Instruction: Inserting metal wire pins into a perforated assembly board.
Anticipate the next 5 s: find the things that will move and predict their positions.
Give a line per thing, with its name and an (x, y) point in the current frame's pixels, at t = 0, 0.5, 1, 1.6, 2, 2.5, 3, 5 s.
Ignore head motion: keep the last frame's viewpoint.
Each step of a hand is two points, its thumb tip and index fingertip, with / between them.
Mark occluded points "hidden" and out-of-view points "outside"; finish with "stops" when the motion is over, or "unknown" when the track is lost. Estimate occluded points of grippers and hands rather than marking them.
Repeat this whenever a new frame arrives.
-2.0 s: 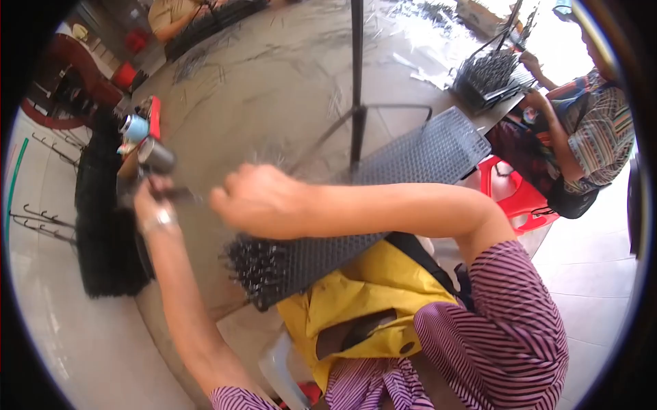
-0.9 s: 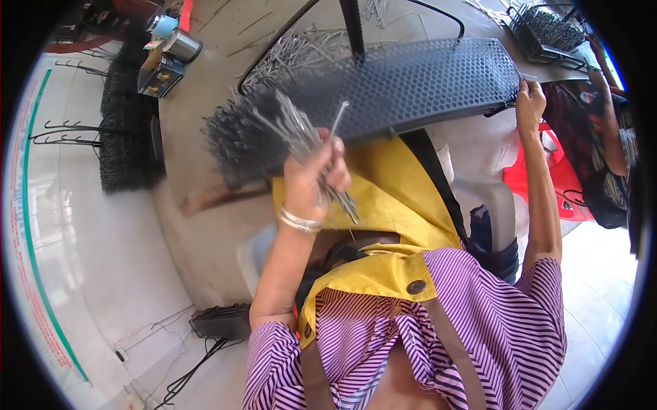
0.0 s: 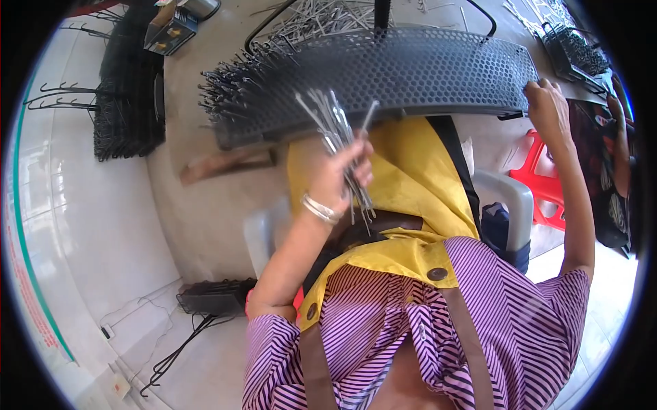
bundle of metal wire pins: (343, 152) (336, 148) (340, 152) (351, 153) (342, 156) (330, 156) (334, 155) (336, 153)
metal wire pin: (368, 119) (354, 117) (362, 121) (373, 124) (362, 132) (338, 84) (311, 37) hidden
left hand: (355, 142)/(358, 135) (350, 145)/(355, 143) (359, 150)/(358, 154) (370, 151)/(367, 156) (361, 152)/(358, 164) (346, 151)/(351, 150) (350, 149)/(354, 135) (355, 149)/(356, 135)
right hand: (536, 98)/(530, 90) (372, 23)/(368, 9) (340, 8)/(338, 4) (321, 17)/(321, 12) (379, 85)/(375, 79) (384, 35)/(382, 30) (321, 14)/(320, 7) (323, 12)/(327, 9)

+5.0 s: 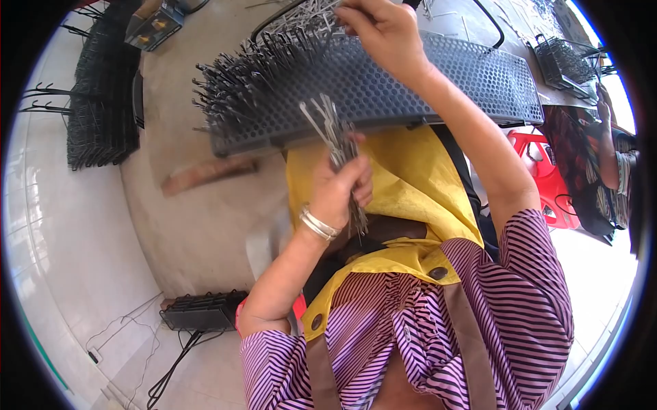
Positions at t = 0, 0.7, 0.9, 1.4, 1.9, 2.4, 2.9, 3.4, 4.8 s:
bundle of metal wire pins: (343, 160) (344, 159) (342, 161) (343, 159) (341, 156) (342, 154) (346, 154) (332, 167) (337, 171)
metal wire pin: hidden hidden hidden hidden hidden hidden (352, 105) (320, 32) hidden
left hand: (364, 156)/(363, 141) (366, 161)/(363, 143) (363, 158)/(362, 142) (365, 159)/(363, 140) (361, 153)/(358, 137) (362, 150)/(362, 131) (365, 155)/(362, 133) (348, 159)/(343, 143) (355, 169)/(355, 146)
right hand: (345, 10)/(349, 7) (348, 2)/(358, 3) (328, 32)/(337, 30) (325, 29)/(330, 28) (322, 30)/(324, 26) (332, 55)/(343, 50) (347, 66)/(350, 74) (333, 12)/(343, 16) (302, 37)/(299, 32)

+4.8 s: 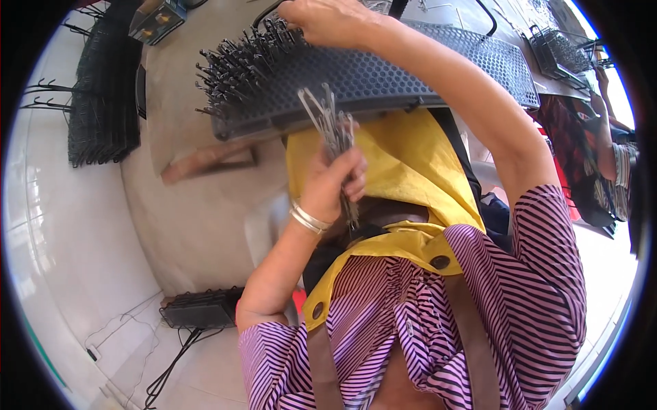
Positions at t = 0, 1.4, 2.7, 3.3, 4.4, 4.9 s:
metal wire pin: hidden hidden (337, 111) (304, 31) hidden hidden
right hand: (304, 24)/(302, 20) (344, 46)/(343, 50) (334, 81)/(336, 86) (316, 4)/(317, 3) (284, 27)/(284, 26) (260, 37)/(250, 35)

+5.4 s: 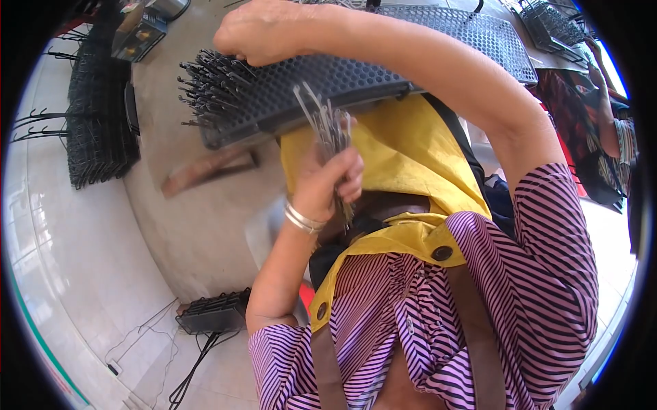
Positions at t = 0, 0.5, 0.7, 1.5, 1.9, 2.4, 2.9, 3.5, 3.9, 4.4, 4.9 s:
bundle of metal wire pins: (334, 151) (334, 150) (334, 148) (327, 150) (329, 153) (304, 156) (282, 149) (317, 142) (346, 138) (287, 149) (314, 162)
left hand: (353, 153)/(350, 126) (351, 150)/(350, 123) (350, 149)/(347, 122) (337, 139)/(340, 117) (339, 139)/(343, 118) (289, 129)/(306, 110) (284, 113)/(268, 101) (276, 75)/(259, 85) (321, 98)/(324, 97) (307, 133)/(307, 134) (335, 160)/(338, 165)
right hand: (237, 43)/(227, 42) (232, 34)/(229, 36) (234, 36)/(235, 37) (304, 2)/(308, 4) (270, 40)/(272, 37) (318, 110)/(317, 101) (322, 184)/(313, 167) (343, 93)/(308, 140) (340, 109)/(314, 113) (346, 126)/(333, 133) (330, 140)/(325, 135)

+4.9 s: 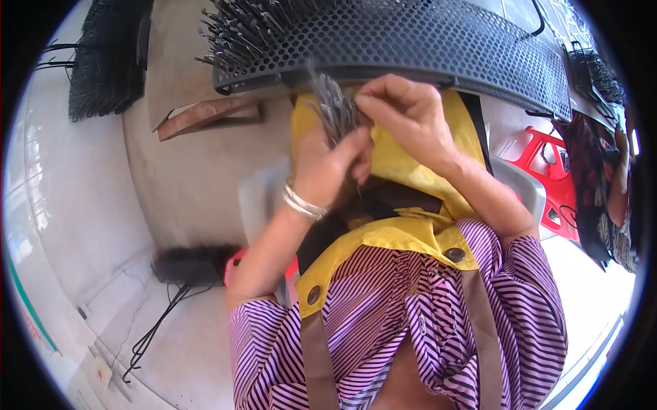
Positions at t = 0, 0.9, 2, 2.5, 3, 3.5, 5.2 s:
bundle of metal wire pins: (340, 125) (309, 125) (290, 125) (325, 130) (328, 131) (330, 129) (334, 132)
left hand: (363, 128)/(364, 135) (331, 110)/(330, 114) (304, 117)/(310, 116) (344, 123)/(345, 117) (348, 124)/(349, 121) (346, 123)/(353, 121) (354, 124)/(359, 127)
right hand: (364, 107)/(359, 101) (368, 140)/(361, 136) (393, 104)/(398, 44) outside (326, 2)/outside (328, 49)/(327, 36) outside

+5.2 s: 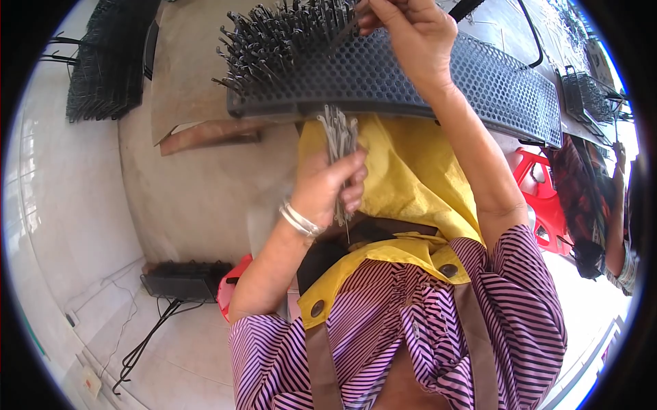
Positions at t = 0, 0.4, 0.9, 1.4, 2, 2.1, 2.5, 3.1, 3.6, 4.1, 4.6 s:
metal wire pin: hidden hidden hidden hidden hidden hidden hidden hidden hidden (361, 154) (383, 103)
left hand: (361, 153)/(365, 155) (360, 156)/(360, 158) (359, 154)/(363, 156) (359, 154)/(363, 155) (364, 157)/(360, 155) (364, 158)/(360, 156) (359, 159)/(370, 156) (354, 154)/(364, 154) (354, 152)/(367, 155) (349, 149)/(361, 151) (345, 144)/(355, 154)
right hand: outside (366, 7)/(362, 6) (331, 21)/(332, 14) (331, 14)/outside (327, 19)/(326, 10) (328, 21)/(329, 12) (357, 114)/(353, 104) (345, 65)/(328, 58) (360, 123)/(358, 121) (374, 121)/(376, 121) (421, 67)/(419, 61)

